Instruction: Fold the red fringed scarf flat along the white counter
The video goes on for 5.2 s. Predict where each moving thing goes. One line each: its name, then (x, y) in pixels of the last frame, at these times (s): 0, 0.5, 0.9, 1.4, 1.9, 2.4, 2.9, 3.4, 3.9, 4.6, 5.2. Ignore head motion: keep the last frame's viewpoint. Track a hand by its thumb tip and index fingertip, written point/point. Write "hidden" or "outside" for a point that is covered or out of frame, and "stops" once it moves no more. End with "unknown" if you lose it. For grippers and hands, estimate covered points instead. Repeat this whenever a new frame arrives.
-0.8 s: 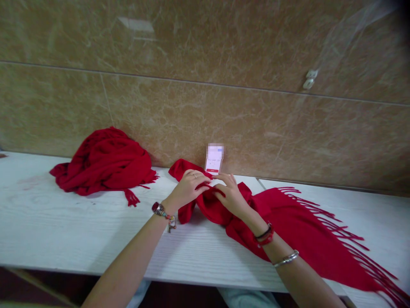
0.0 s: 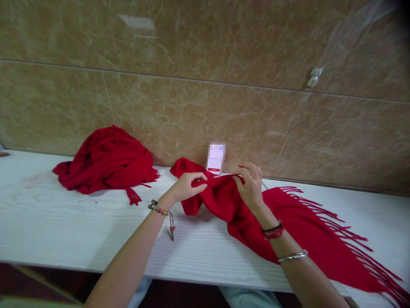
red fringed scarf: (253, 224) (247, 228) (245, 228) (246, 223) (243, 225) (244, 225) (247, 221) (244, 226) (242, 227) (243, 224) (244, 221)
left hand: (205, 186)/(206, 186) (204, 182)/(206, 184) (209, 187)/(208, 187) (200, 181)/(201, 182) (199, 192)/(197, 194) (207, 194)/(206, 194) (206, 182)/(208, 183) (190, 179)/(192, 179) (206, 181)/(208, 182) (203, 184)/(207, 183) (196, 177)/(202, 178)
right hand: (235, 175)/(232, 176) (215, 191)/(215, 179) (220, 185)/(217, 186) (231, 177)/(228, 178) (223, 184)/(223, 185) (222, 185)/(216, 186) (242, 172)/(238, 172) (227, 180)/(223, 181) (210, 195)/(211, 177) (231, 178)/(227, 176) (240, 173)/(236, 172)

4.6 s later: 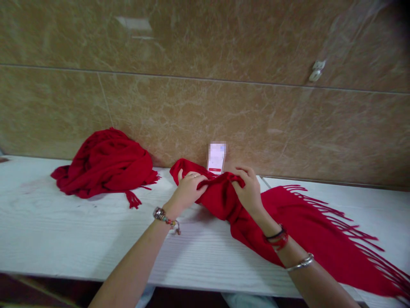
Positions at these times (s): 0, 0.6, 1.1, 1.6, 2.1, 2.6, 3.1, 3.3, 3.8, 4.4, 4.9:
red fringed scarf: (247, 226) (248, 223) (246, 232) (247, 223) (245, 231) (247, 221) (243, 232) (242, 233) (248, 226) (247, 231) (249, 225)
left hand: (204, 185)/(208, 184) (196, 179)/(202, 179) (213, 187)/(211, 188) (199, 181)/(199, 181) (210, 184)/(209, 185) (193, 172)/(195, 174) (208, 184)/(209, 185) (208, 184)/(207, 187) (198, 184)/(202, 184) (211, 187)/(211, 187) (199, 192)/(203, 190)
right hand: (233, 179)/(229, 177) (243, 173)/(238, 172) (214, 195)/(212, 185) (234, 174)/(233, 176) (220, 190)/(215, 188) (244, 171)/(242, 172) (210, 198)/(212, 191) (208, 202)/(216, 202) (234, 175)/(232, 177) (218, 191)/(216, 181) (235, 175)/(233, 175)

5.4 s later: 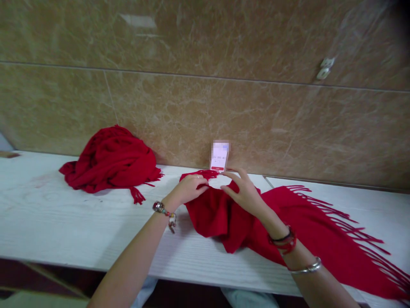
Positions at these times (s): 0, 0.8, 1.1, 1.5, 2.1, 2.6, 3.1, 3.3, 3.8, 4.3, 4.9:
red fringed scarf: (249, 228) (254, 226) (252, 231) (253, 228) (253, 227) (251, 230) (251, 225) (251, 225) (245, 238) (251, 225) (254, 221)
left hand: (207, 185)/(208, 187) (206, 178)/(207, 179) (210, 184)/(211, 185) (203, 182)/(206, 182) (203, 181)/(206, 181) (201, 173)/(204, 174) (188, 164)/(190, 166) (194, 171)/(195, 173) (217, 185)/(219, 185) (219, 194)/(218, 180) (206, 180)/(210, 174)
right hand: (223, 186)/(221, 176) (239, 175)/(233, 173) (219, 190)/(217, 185) (233, 177)/(230, 178) (235, 177)/(232, 177) (224, 189)/(219, 186) (239, 180)/(233, 176) (235, 184)/(228, 177) (213, 193)/(214, 189) (241, 176)/(238, 175) (241, 179)/(235, 171)

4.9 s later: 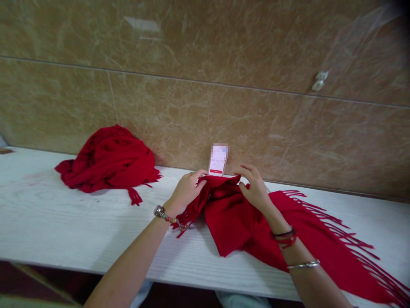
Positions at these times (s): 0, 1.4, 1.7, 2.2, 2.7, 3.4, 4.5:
red fringed scarf: (251, 224) (254, 221) (255, 221) (250, 229) (254, 226) (248, 233) (251, 232)
left hand: (205, 182)/(210, 177) (204, 186)/(203, 170) (199, 175)/(199, 161) (185, 162)/(187, 160) (196, 173)/(206, 169) (209, 184)/(212, 183) (216, 192)/(217, 188)
right hand: (240, 182)/(233, 175) (267, 169)/(265, 169) (254, 173)/(252, 165) (233, 181)/(232, 184) (237, 179)/(237, 173) (235, 181)/(231, 179) (230, 183)/(226, 183)

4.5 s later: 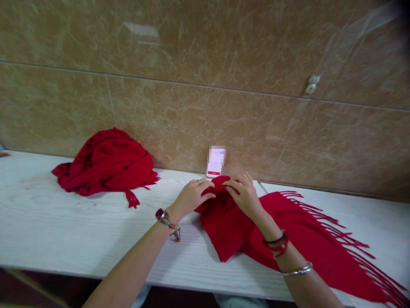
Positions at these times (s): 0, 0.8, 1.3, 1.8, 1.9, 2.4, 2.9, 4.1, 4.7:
red fringed scarf: (249, 233) (246, 227) (249, 226) (246, 230) (248, 228) (244, 232) (247, 229) (246, 223) (243, 228)
left hand: (214, 194)/(214, 189) (189, 177)/(190, 178) (199, 182)/(204, 181) (204, 187)/(207, 183) (204, 187)/(207, 181) (203, 181)/(205, 181) (204, 185)/(207, 184) (184, 174)/(188, 171) (196, 175)/(195, 183)
right hand: (228, 185)/(223, 185) (237, 177)/(236, 178) (241, 177)/(240, 174) (229, 185)/(225, 186) (237, 181)/(232, 181) (221, 190)/(220, 176) (239, 184)/(232, 181) (249, 184)/(242, 178) (223, 191)/(221, 179)

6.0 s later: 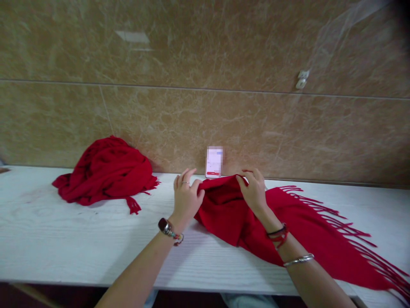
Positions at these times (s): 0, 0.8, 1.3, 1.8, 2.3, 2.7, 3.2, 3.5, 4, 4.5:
red fringed scarf: (247, 226) (247, 226) (247, 228) (248, 220) (245, 223) (229, 204) (225, 208) (229, 205) (231, 208) (237, 204)
left hand: (200, 188)/(202, 185) (194, 186)/(195, 189) (198, 188)/(199, 189) (176, 177)/(177, 178) (189, 167)/(190, 170) (175, 128)/(176, 133) (186, 145)/(180, 154) (178, 159)/(176, 164) (188, 155)/(190, 158) (174, 153)/(176, 156)
right hand: (238, 176)/(237, 176) (226, 187)/(224, 175) (228, 182)/(225, 183) (245, 173)/(244, 176) (214, 182)/(212, 169) (202, 146)/(201, 147) (197, 161)/(195, 161) (213, 148)/(210, 151) (201, 164)/(200, 154) (230, 144)/(226, 146)

